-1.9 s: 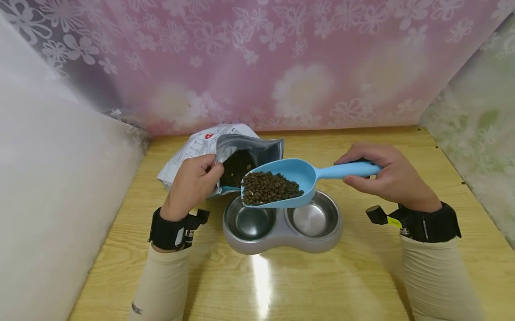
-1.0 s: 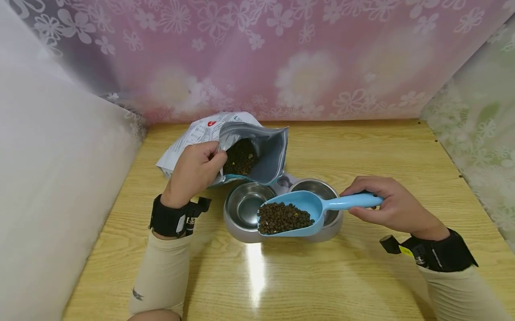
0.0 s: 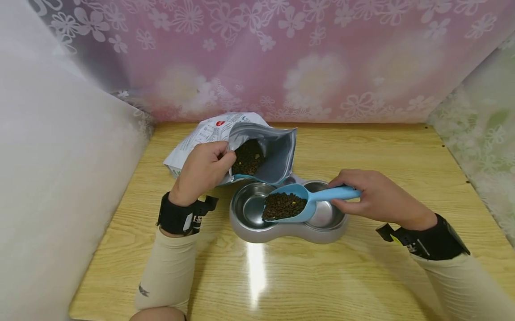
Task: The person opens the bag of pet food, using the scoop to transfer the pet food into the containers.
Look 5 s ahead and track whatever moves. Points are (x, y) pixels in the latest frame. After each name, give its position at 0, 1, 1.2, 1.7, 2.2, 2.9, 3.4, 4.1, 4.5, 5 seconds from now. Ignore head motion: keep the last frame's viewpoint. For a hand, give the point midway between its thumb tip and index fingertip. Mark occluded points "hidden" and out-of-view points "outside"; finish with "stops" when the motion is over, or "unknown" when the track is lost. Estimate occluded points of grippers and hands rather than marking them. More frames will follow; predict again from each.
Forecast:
blue plastic scoop: (306, 200) (304, 198) (304, 198) (303, 197) (305, 196) (306, 194) (307, 193) (305, 190) (315, 187) (324, 173)
right hand: (335, 198) (332, 194) (332, 193) (332, 193) (333, 192) (333, 189) (333, 186) (328, 185) (350, 179) (368, 166)

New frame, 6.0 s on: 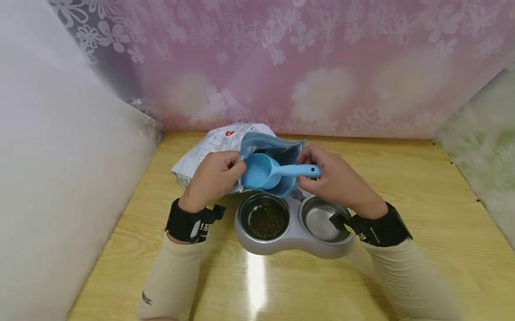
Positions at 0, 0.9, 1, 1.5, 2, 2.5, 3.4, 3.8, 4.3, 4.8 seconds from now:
teal and white pet food bag: (238, 160) (247, 157) stops
right hand: (301, 171) (288, 174) (285, 176) (283, 178) (283, 179) (290, 178) (292, 176) (292, 178) (293, 179) (300, 180)

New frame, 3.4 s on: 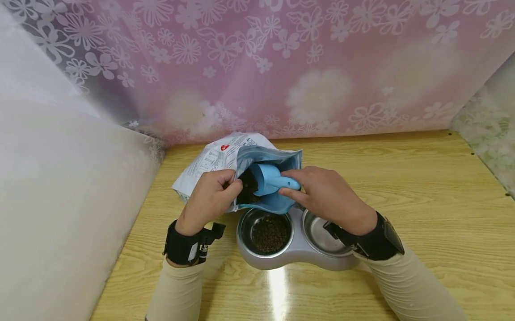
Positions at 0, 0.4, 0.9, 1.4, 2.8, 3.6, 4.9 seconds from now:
blue plastic scoop: (271, 179) (269, 181) (269, 181) (269, 185) (271, 178) (262, 185) (277, 177)
right hand: (285, 186) (285, 188) (285, 189) (293, 190) (297, 180) (282, 193) (308, 181)

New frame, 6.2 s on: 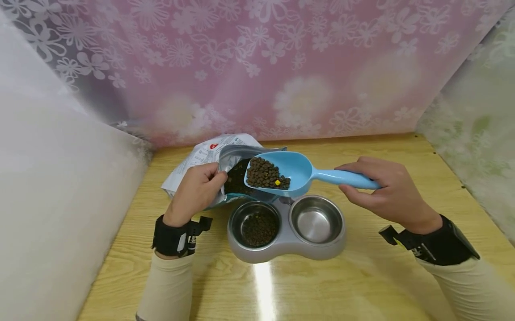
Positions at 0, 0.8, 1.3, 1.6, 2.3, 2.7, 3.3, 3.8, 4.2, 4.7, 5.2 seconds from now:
blue plastic scoop: (301, 175) (350, 194) (355, 207) (352, 210) (349, 211) (349, 211) (351, 210) (353, 209) (354, 209) (357, 210) (357, 205)
right hand: (343, 182) (395, 205) (397, 219) (390, 219) (384, 217) (383, 215) (385, 214) (388, 213) (390, 213) (391, 214) (393, 211)

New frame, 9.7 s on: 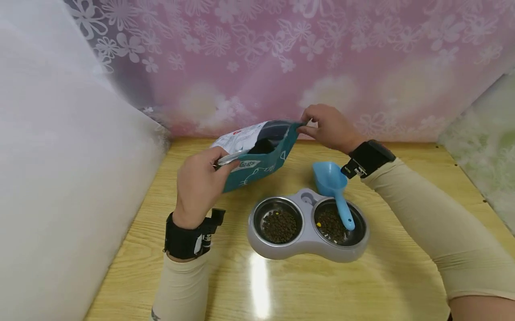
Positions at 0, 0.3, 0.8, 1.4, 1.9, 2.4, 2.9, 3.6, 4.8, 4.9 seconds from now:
teal and white pet food bag: (251, 156) (238, 158) (239, 168) (237, 169) (239, 169) (239, 170) (239, 170) (242, 169) stops
left hand: (238, 163) (208, 145) (215, 138) (223, 145) (225, 147) (223, 147) (219, 144) (223, 143) (227, 145) (228, 145)
right hand: (304, 131) (296, 116) (259, 114) (230, 146) (233, 145) (232, 144) (242, 133) (269, 121) (281, 116) (282, 116)

